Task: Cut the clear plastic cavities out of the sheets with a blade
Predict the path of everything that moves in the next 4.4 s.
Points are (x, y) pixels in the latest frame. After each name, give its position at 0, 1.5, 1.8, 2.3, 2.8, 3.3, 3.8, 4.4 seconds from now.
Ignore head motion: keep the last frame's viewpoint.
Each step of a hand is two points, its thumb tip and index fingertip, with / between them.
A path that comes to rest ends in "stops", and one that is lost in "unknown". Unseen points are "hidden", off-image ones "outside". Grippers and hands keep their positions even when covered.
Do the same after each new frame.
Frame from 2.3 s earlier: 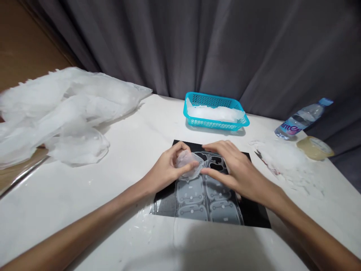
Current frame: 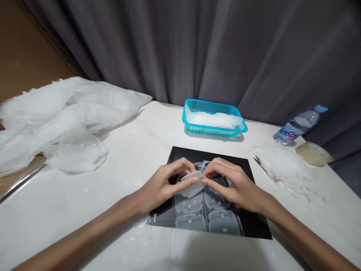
left hand: (197, 179)/(195, 177) (199, 185)/(196, 175) (199, 183)/(195, 178) (200, 180)/(196, 171) (200, 178)/(198, 168) (204, 205)/(200, 177) (200, 182)/(198, 189) (200, 177)/(199, 188)
right hand: (206, 181)/(205, 183) (208, 184)/(208, 183) (207, 181)/(207, 182) (211, 192)/(204, 181) (212, 188)/(204, 181) (209, 185)/(208, 185) (208, 184)/(210, 188) (208, 192)/(203, 176)

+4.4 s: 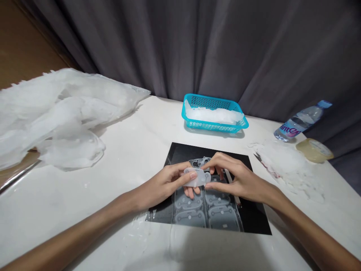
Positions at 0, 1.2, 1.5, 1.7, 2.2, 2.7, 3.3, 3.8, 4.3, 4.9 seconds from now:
translucent plastic cavity piece: (197, 177) (197, 177) (197, 175) (197, 173) (197, 173) (196, 173) (197, 169) (198, 173) (201, 172) (201, 174)
left hand: (200, 174)/(198, 185) (204, 198)/(201, 167) (200, 191)/(199, 166) (195, 186)/(198, 167) (198, 183)/(202, 166) (194, 184)/(197, 167) (192, 180)/(197, 177) (197, 186)/(198, 182) (194, 183)/(201, 178) (196, 184)/(200, 169)
right hand: (208, 188)/(203, 172) (207, 185)/(205, 175) (207, 183)/(206, 172) (209, 184)/(203, 159) (208, 182)/(199, 164) (208, 181)/(202, 163) (209, 179)/(201, 159) (206, 179)/(201, 165) (207, 181)/(199, 164) (211, 179)/(203, 170)

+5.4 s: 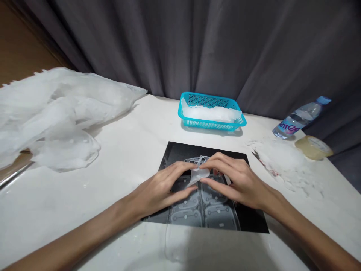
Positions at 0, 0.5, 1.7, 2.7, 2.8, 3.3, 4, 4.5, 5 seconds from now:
translucent plastic cavity piece: (197, 175) (197, 173) (195, 178) (192, 176) (192, 176) (212, 129) hidden hidden hidden
translucent plastic cavity piece: (213, 196) (213, 196) (213, 196) (213, 196) (213, 196) (213, 196) (213, 196) (214, 182) (213, 179)
clear molded plastic sheet: (201, 202) (201, 202) (201, 202) (201, 202) (201, 202) (201, 202) (193, 189) (196, 189) (199, 186)
white-handled craft blade: (230, 185) (230, 185) (230, 185) (230, 185) (230, 185) (230, 185) (230, 185) (250, 190) (319, 215)
left hand: (193, 189)/(199, 169) (188, 181)/(195, 171) (187, 184)/(196, 174) (189, 183)/(189, 169) (189, 182)/(189, 171) (192, 190)/(194, 165) (184, 175)/(181, 149) (199, 196)/(205, 175) (208, 200)/(207, 169)
right hand: (206, 180)/(200, 169) (209, 179)/(202, 169) (206, 189)/(200, 176) (206, 180)/(203, 178) (204, 184)/(199, 177) (223, 125)/(223, 126) (219, 153)/(222, 149) (232, 177)/(219, 159) (245, 184)/(247, 181)

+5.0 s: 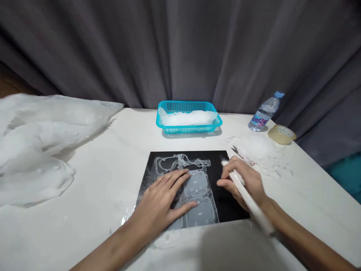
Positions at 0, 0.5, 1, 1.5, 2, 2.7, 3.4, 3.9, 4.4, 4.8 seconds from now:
translucent plastic cavity piece: (196, 184) (196, 184) (196, 184) (196, 184) (196, 184) (196, 184) (196, 184) (196, 184) (196, 184) (199, 169)
white-handled craft blade: (247, 197) (227, 196) (221, 200) (219, 205) (226, 213) (228, 212) (224, 204) (228, 212) (227, 212) (228, 185)
left hand: (194, 204)/(190, 174) (191, 201)/(190, 176) (195, 205)/(192, 182) (196, 205)/(193, 181) (196, 205)/(194, 182) (197, 205)/(194, 181) (197, 205)/(193, 182) (197, 204)/(193, 181) (198, 202)/(195, 182) (198, 198)/(193, 169)
right hand: (216, 182)/(220, 179) (205, 198)/(201, 197) (202, 201)/(201, 200) (201, 202)/(198, 201) (205, 200)/(205, 204) (206, 202)/(205, 204) (202, 201)/(200, 201) (205, 198)/(206, 201) (202, 197)/(199, 194) (210, 167)/(203, 166)

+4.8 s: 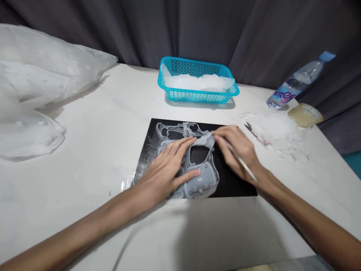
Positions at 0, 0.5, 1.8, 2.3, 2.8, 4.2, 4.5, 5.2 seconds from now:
translucent plastic cavity piece: (204, 141) (197, 150) (161, 137) (178, 152) (186, 162) (188, 164) (188, 169) (198, 156)
white-handled craft blade: (240, 160) (265, 167) (232, 140) stops
left hand: (200, 171)/(197, 141) (196, 154)/(201, 146) (166, 124)/(163, 133) (183, 138)/(181, 143) (196, 160)/(188, 161) (190, 166)/(195, 165) (193, 171)/(198, 169) (186, 160)/(190, 157)
right hand: (218, 140)/(210, 138) (216, 153)/(205, 144) (205, 164)/(209, 169) (211, 156)/(207, 144) (206, 159)/(204, 159) (205, 163)/(199, 163) (204, 166)/(197, 165) (209, 161)/(207, 156)

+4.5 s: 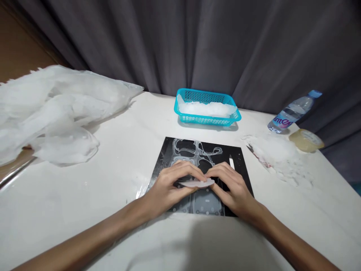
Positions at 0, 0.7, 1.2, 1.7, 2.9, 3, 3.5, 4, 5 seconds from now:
translucent plastic cavity piece: (197, 183) (206, 172) (202, 174) (203, 176) hidden hidden hidden hidden hidden
white-handled craft blade: (232, 165) (232, 165) (232, 165) (232, 165) (232, 165) (232, 165) (226, 186) (199, 191) (199, 198)
left hand: (202, 185)/(206, 183) (196, 174)/(199, 172) (195, 177)/(200, 176) (195, 174)/(198, 175) (186, 188)/(192, 155) (182, 189)/(191, 158) (181, 194)/(190, 160) (178, 192)/(189, 158) (178, 191)/(189, 159)
right hand: (211, 181)/(205, 180) (215, 177)/(214, 173) (214, 177)/(212, 174) (216, 176)/(211, 173) (232, 170)/(226, 154) (235, 172)/(225, 154) (209, 169)/(212, 171) (186, 186)/(182, 182) (189, 189)/(181, 189)

